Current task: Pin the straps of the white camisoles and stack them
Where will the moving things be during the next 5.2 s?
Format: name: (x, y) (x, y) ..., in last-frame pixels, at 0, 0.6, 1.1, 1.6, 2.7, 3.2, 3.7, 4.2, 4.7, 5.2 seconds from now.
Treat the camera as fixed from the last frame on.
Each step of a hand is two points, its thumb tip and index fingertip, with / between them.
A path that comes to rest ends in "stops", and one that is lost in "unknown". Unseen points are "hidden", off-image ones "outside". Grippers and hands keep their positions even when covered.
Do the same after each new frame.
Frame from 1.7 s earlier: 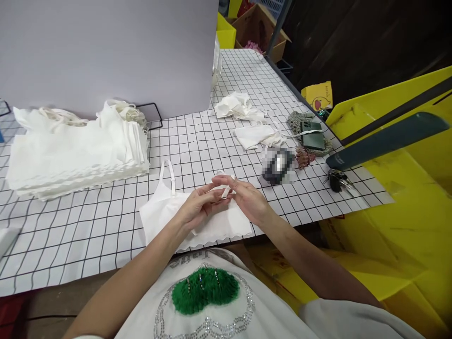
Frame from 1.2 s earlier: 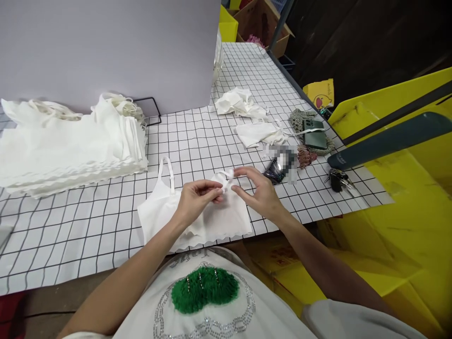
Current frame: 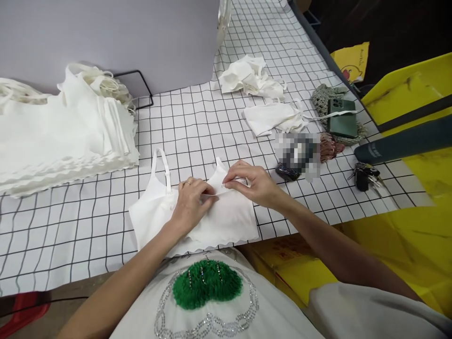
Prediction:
white camisole: (273, 118) (273, 118) (273, 118) (273, 118) (273, 118) (273, 118) (266, 113) (197, 125) hidden (87, 85)
left hand: (215, 195)/(213, 196) (216, 193)/(216, 198) (216, 194)/(215, 199) (215, 195)/(215, 197) (158, 253)/(161, 253) (159, 250)/(161, 229) (135, 225)/(138, 213) unknown
right hand: (225, 183)/(225, 186) (217, 190)/(218, 196) (219, 189)/(218, 198) (224, 169)/(232, 167) (239, 235)/(232, 214) (236, 236)/(229, 214) (262, 92)/(265, 86) unknown

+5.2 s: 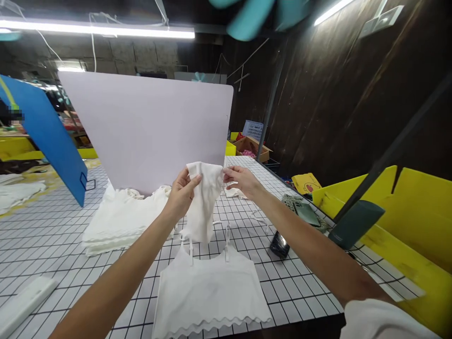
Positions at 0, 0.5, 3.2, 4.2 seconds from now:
white camisole: (203, 198) (208, 202) (217, 176) (209, 251)
left hand: (205, 173)/(202, 167) (188, 166)/(192, 179) (182, 169)/(176, 163) (169, 261)/(171, 260)
right hand: (220, 170)/(223, 176) (204, 171)/(204, 174) (249, 160)/(252, 163) (249, 246)/(250, 250)

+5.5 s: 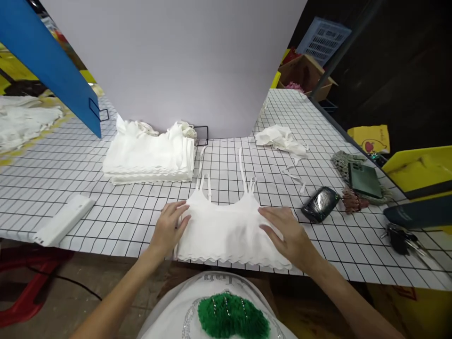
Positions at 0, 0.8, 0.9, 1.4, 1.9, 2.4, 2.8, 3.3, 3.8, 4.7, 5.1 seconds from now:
white camisole: (226, 231) (225, 233) (225, 232) (227, 231) (227, 233) (227, 240) (228, 243) (223, 236) (220, 232) (227, 230) (228, 231)
left hand: (188, 215)/(192, 207) (199, 193)/(200, 193) (198, 193)/(201, 195) (199, 193)/(202, 195) (198, 193)/(201, 194) (212, 196)/(219, 204) (204, 188)/(214, 197) (202, 205)/(202, 206) (202, 206)/(199, 202) (220, 214)/(219, 216) (220, 212)/(219, 217)
right hand: (262, 226)/(254, 212) (205, 150)/(205, 148) (209, 143)/(208, 140) (213, 173)/(213, 176) (216, 183)/(221, 186) (212, 211)/(213, 213) (203, 217)/(210, 218) (207, 190)/(212, 187) (202, 194)/(205, 196) (222, 205)/(222, 209) (222, 206)/(222, 211)

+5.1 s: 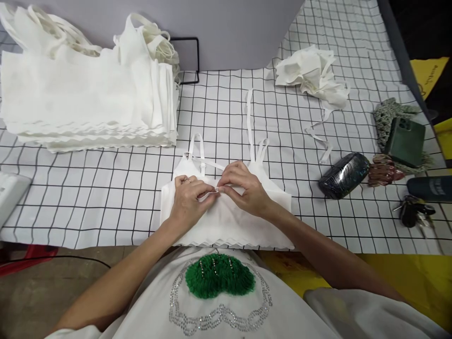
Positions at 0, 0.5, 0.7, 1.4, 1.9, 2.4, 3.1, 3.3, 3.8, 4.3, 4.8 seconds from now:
left hand: (215, 190)/(215, 195) (216, 189)/(214, 196) (216, 190)/(214, 196) (210, 195)/(205, 199) (188, 206)/(182, 201) (179, 207)/(170, 200) (161, 210)/(156, 204) (159, 205)/(158, 193) (170, 205)/(161, 200) (186, 244)/(194, 224) (194, 219)/(204, 201)
right hand: (219, 185)/(219, 191) (218, 186)/(218, 193) (219, 186)/(219, 193) (209, 157)/(216, 161) (215, 142)/(212, 144) (278, 209)/(283, 219) (283, 214)/(286, 224) (287, 213)/(291, 224) (285, 212)/(288, 222) (290, 212)/(291, 220) (273, 198)/(264, 186)

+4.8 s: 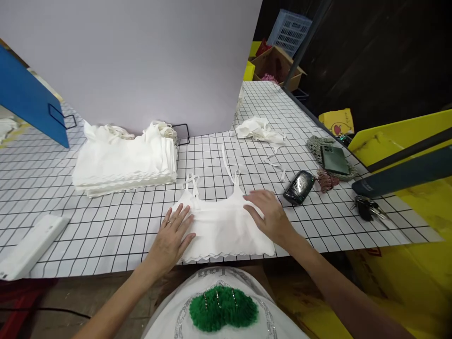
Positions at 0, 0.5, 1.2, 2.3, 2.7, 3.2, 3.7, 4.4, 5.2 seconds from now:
left hand: (191, 234)/(198, 216) (192, 229)/(194, 208) (184, 250)/(187, 234) (209, 173)/(210, 168) (227, 178)/(223, 181) (241, 193)/(242, 203) (253, 193)/(255, 198) (255, 201)/(257, 206) (249, 213)/(253, 217)
right hand: (243, 205)/(238, 200) (197, 167)/(195, 168) (250, 241)/(253, 233) (218, 154)/(218, 155) (228, 171)/(226, 168) (247, 210)/(240, 213) (243, 223)/(248, 227) (242, 224)/(243, 227) (252, 267)/(258, 272)

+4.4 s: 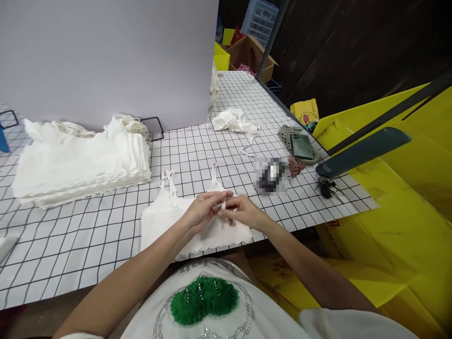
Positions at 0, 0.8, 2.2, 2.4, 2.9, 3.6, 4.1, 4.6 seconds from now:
left hand: (228, 192)/(232, 196) (225, 205)/(229, 208) (224, 194)/(222, 196) (223, 191)/(222, 194) (213, 207)/(210, 205) (216, 205)/(212, 210) stops
right hand: (217, 216)/(220, 219) (226, 257)/(233, 260) (221, 194)/(220, 194) (220, 193)/(219, 192) (221, 194)/(221, 195) (214, 201)/(214, 206) (214, 202)/(214, 206) (218, 200)/(218, 209)

